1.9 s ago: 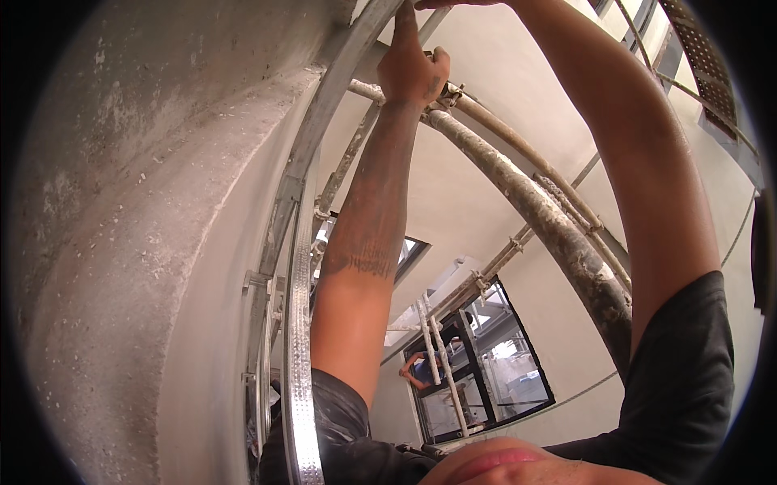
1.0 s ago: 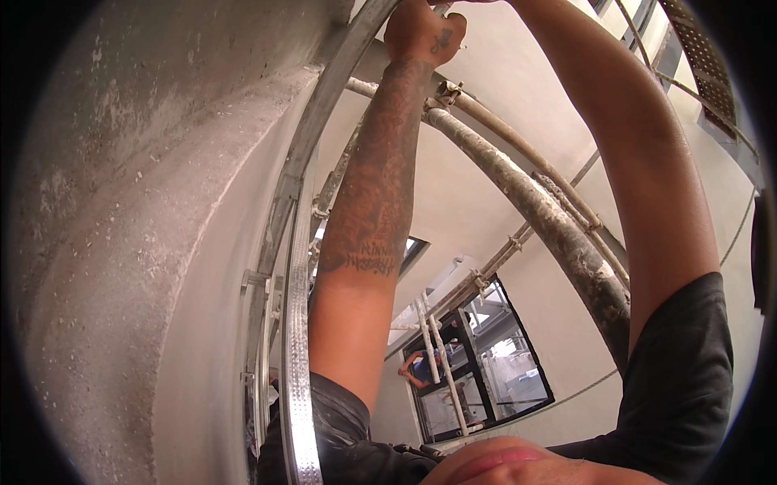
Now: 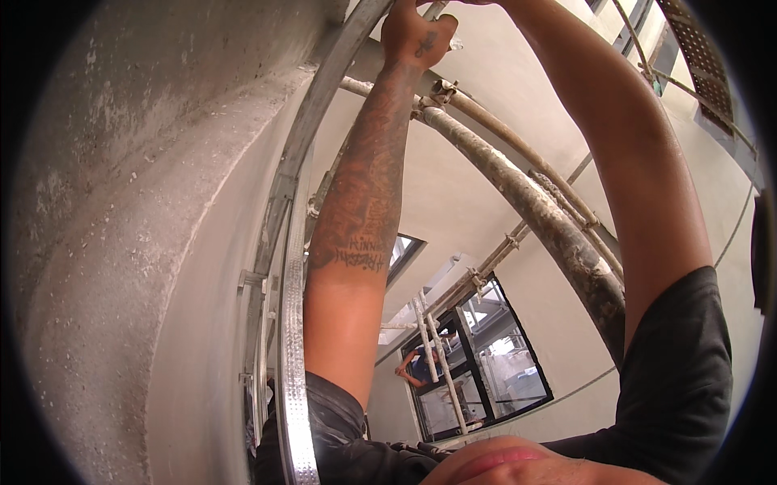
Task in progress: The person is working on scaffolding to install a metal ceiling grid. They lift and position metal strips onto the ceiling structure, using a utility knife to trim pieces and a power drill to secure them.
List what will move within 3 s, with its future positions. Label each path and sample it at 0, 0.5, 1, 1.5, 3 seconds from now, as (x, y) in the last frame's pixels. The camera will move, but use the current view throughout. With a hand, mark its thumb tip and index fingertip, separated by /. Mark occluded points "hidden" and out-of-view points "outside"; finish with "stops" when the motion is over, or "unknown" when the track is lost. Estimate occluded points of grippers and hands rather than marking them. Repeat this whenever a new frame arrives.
left hand: (450, 17)/outside (450, 19)/outside outside outside outside

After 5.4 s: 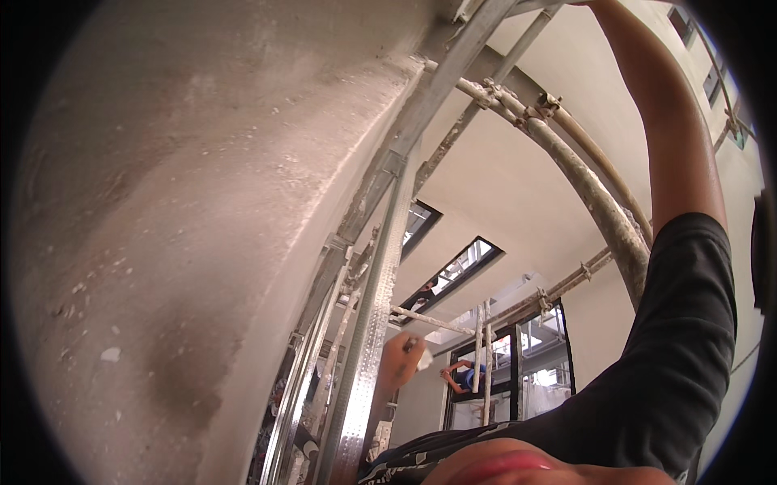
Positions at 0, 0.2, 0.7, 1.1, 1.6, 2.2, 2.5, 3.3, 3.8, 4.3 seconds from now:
bunch of small metal clips: (424, 360) (394, 390) (390, 399) (417, 370) (420, 378) (416, 380) (408, 382) (441, 339) (541, 113) (538, 74)
left hand: (424, 338)/(421, 338) (390, 376)/(387, 378) (385, 386)/(383, 386) (415, 357)/(412, 353) (420, 364)/(417, 362) (415, 366)/(413, 364) (406, 369)/(404, 369) (440, 317)/(438, 315) (527, 83)/(521, 80) outside

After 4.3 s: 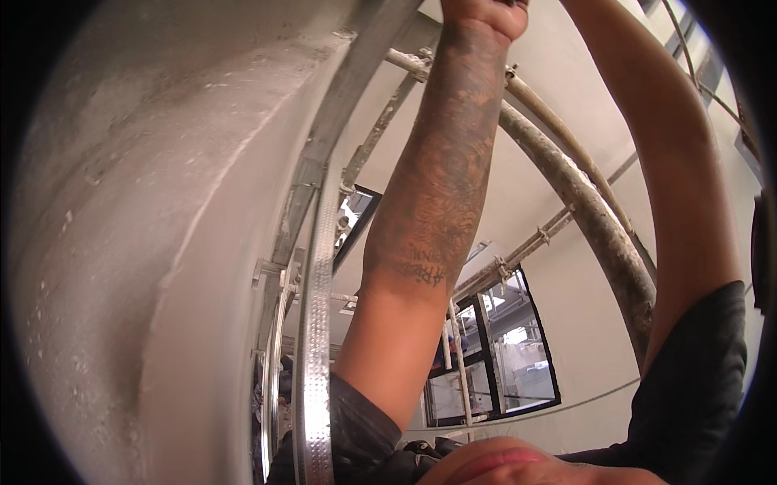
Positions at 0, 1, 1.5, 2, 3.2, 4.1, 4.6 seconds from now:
bunch of small metal clips: (497, 48) outside outside outside hidden hidden hidden

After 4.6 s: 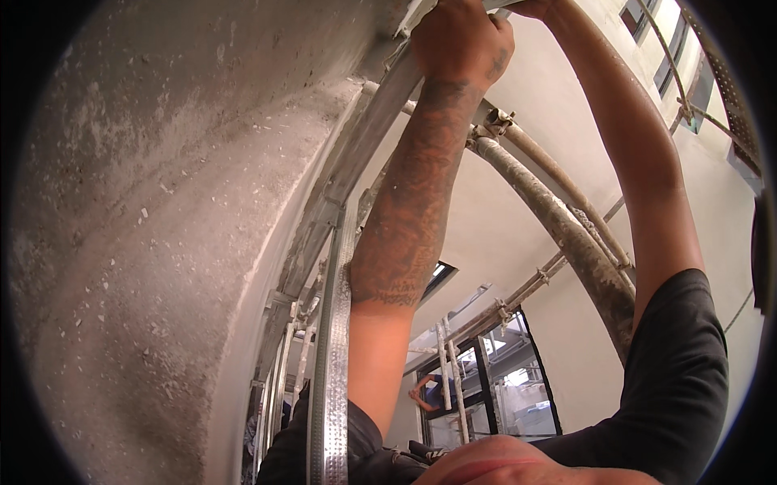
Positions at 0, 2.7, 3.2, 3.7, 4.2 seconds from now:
bunch of small metal clips: hidden outside outside (329, 468) (358, 448)
left hand: (492, 11)/outside outside (317, 480)/outside (313, 451)/(324, 458) (351, 454)/(350, 448)
right hand: outside (383, 368)/(377, 360) outside/(334, 479) (342, 461)/(336, 448) (368, 440)/(357, 429)

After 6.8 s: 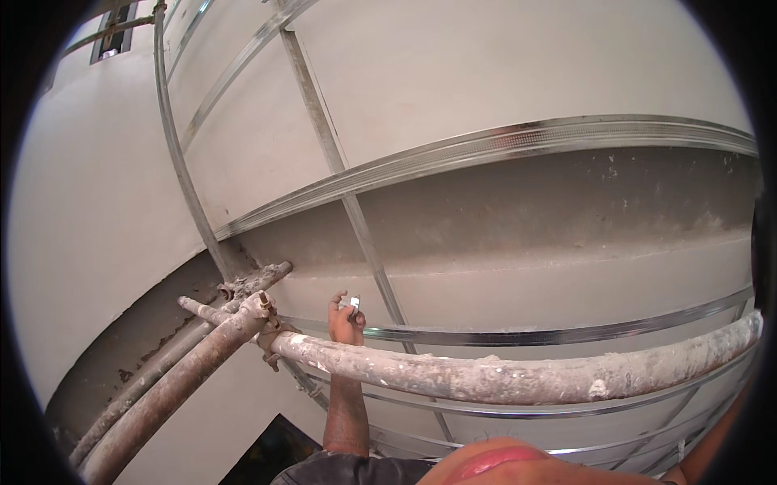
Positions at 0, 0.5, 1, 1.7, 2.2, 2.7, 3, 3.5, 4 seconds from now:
bunch of small metal clips: hidden hidden hidden (730, 248) (713, 265) (709, 264) (711, 265) (710, 271) (696, 268)
small shiny metal clip: (351, 302) (334, 256) (336, 228) (342, 198) (335, 198) hidden hidden hidden hidden
left hand: (350, 306)/(343, 292) (334, 261)/(323, 249) (327, 237)/(329, 233) (323, 196)/(345, 195) (328, 182)/(334, 191) (340, 172)/(351, 178) (355, 176)/(364, 170) (352, 172)/(367, 171) (376, 222)/(373, 183)

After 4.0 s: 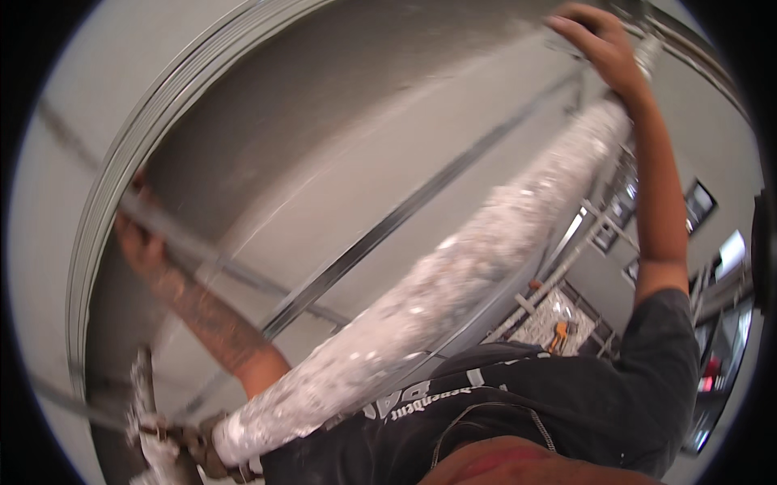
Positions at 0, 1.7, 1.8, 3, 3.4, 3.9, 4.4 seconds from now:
bunch of small metal clips: (563, 44) (560, 50) (560, 49) (565, 44) (563, 43) (582, 130) (585, 209)
left hand: (159, 221)/(129, 179) (91, 204)/(102, 185) (90, 205)/(100, 184) (77, 189)/(85, 171) (88, 256)/(69, 230) (88, 270)/(70, 237) (223, 324)/(211, 313)

